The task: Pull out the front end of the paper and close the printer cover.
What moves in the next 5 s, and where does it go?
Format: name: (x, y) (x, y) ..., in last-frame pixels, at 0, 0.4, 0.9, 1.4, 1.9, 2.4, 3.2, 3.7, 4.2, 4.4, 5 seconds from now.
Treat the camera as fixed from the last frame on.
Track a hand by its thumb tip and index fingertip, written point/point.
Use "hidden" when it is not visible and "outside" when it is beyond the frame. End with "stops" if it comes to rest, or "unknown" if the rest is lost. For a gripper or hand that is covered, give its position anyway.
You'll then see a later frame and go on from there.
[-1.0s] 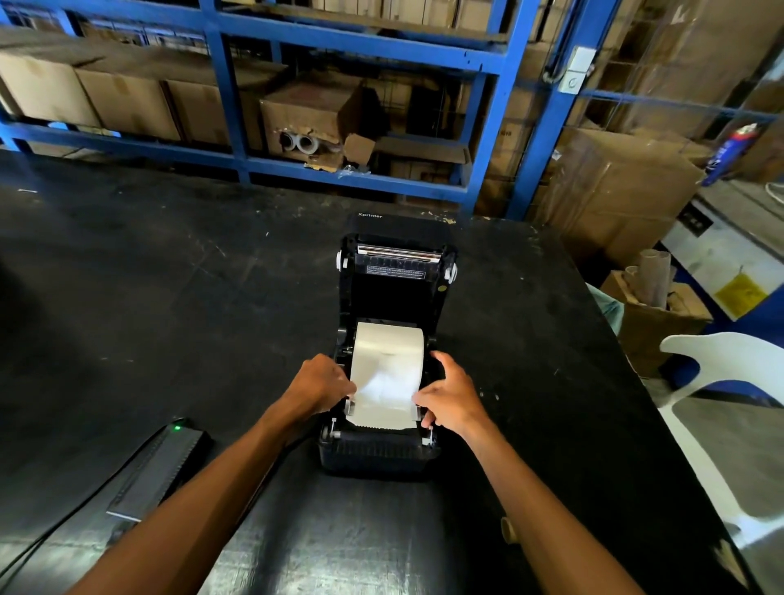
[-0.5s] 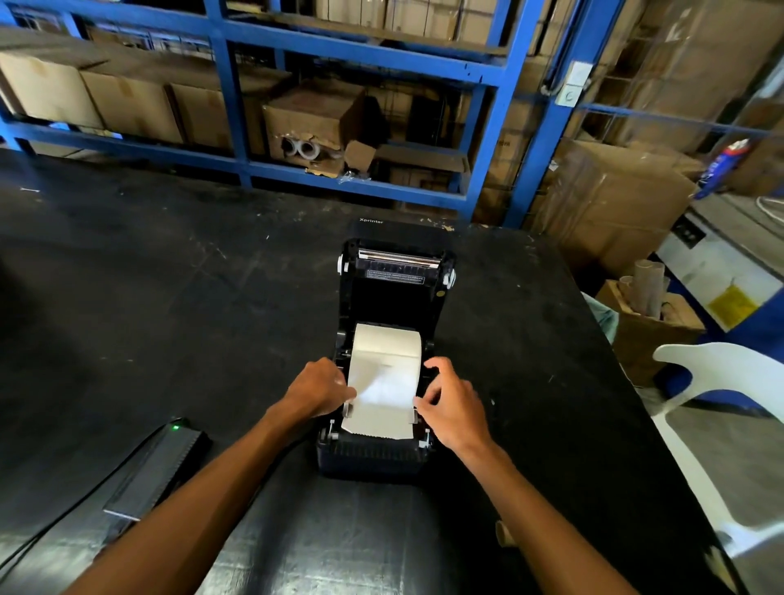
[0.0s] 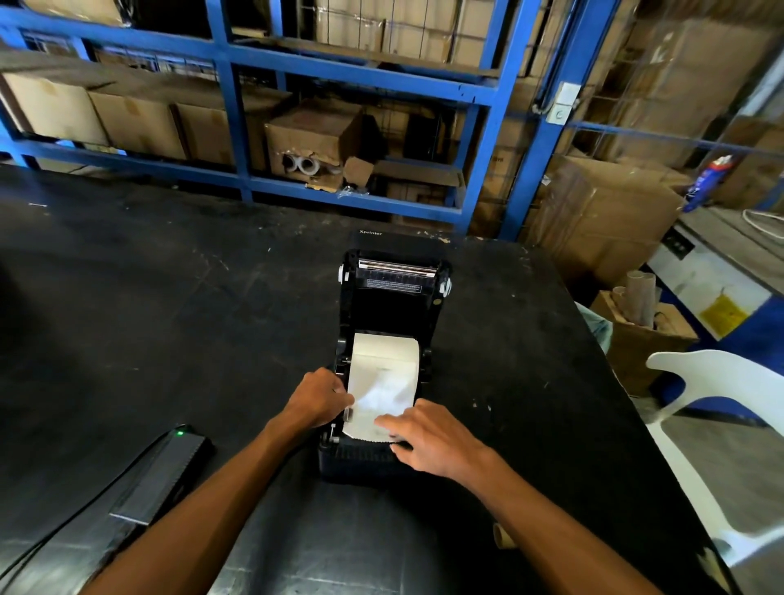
white label paper: (382, 386) (385, 385) (385, 395) (384, 415) (385, 440) (383, 459) (381, 458) (384, 506) stops
black printer cover: (394, 278) (394, 278) (394, 278) (394, 278) (394, 278) (394, 278) (394, 278) (394, 276) (388, 294) (395, 322) (386, 372)
left hand: (345, 398)/(341, 406) (348, 396)/(346, 394) (356, 422)/(362, 420) (345, 443)/(356, 433) (346, 465)/(359, 452) (336, 497)/(354, 481) (315, 435)/(331, 450) (307, 432)/(323, 440) (299, 426)/(322, 439) (287, 406)/(319, 436) (336, 394)/(309, 422)
right hand: (392, 437)/(383, 421) (401, 424)/(384, 407) (395, 437)/(388, 415) (419, 452)/(398, 446) (420, 482)/(400, 476) (419, 505)/(398, 497) (398, 515)/(389, 508) (434, 270)/(435, 259) (426, 300)/(442, 293) (421, 345)/(454, 306) (407, 440)/(436, 386)

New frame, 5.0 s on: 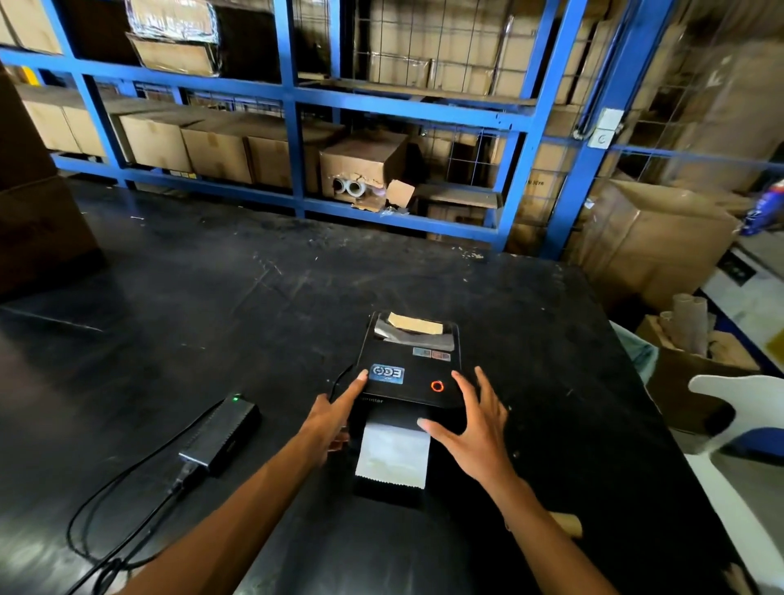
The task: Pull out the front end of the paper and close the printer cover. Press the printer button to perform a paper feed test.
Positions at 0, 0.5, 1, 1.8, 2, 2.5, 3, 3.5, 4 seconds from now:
left hand: (364, 369)/(341, 398) (367, 381)/(350, 412) (367, 385)/(354, 414) (368, 387)/(358, 417) (367, 387)/(357, 419) (366, 387)/(360, 418) (368, 388)/(359, 418) (366, 386)/(356, 415) (367, 381)/(360, 416)
right hand: (424, 416)/(454, 373) (450, 392)/(464, 401) (449, 399)/(453, 421) (448, 401)/(444, 420) (450, 401)/(447, 426) (451, 400)/(444, 420) (450, 398)/(445, 426) stops

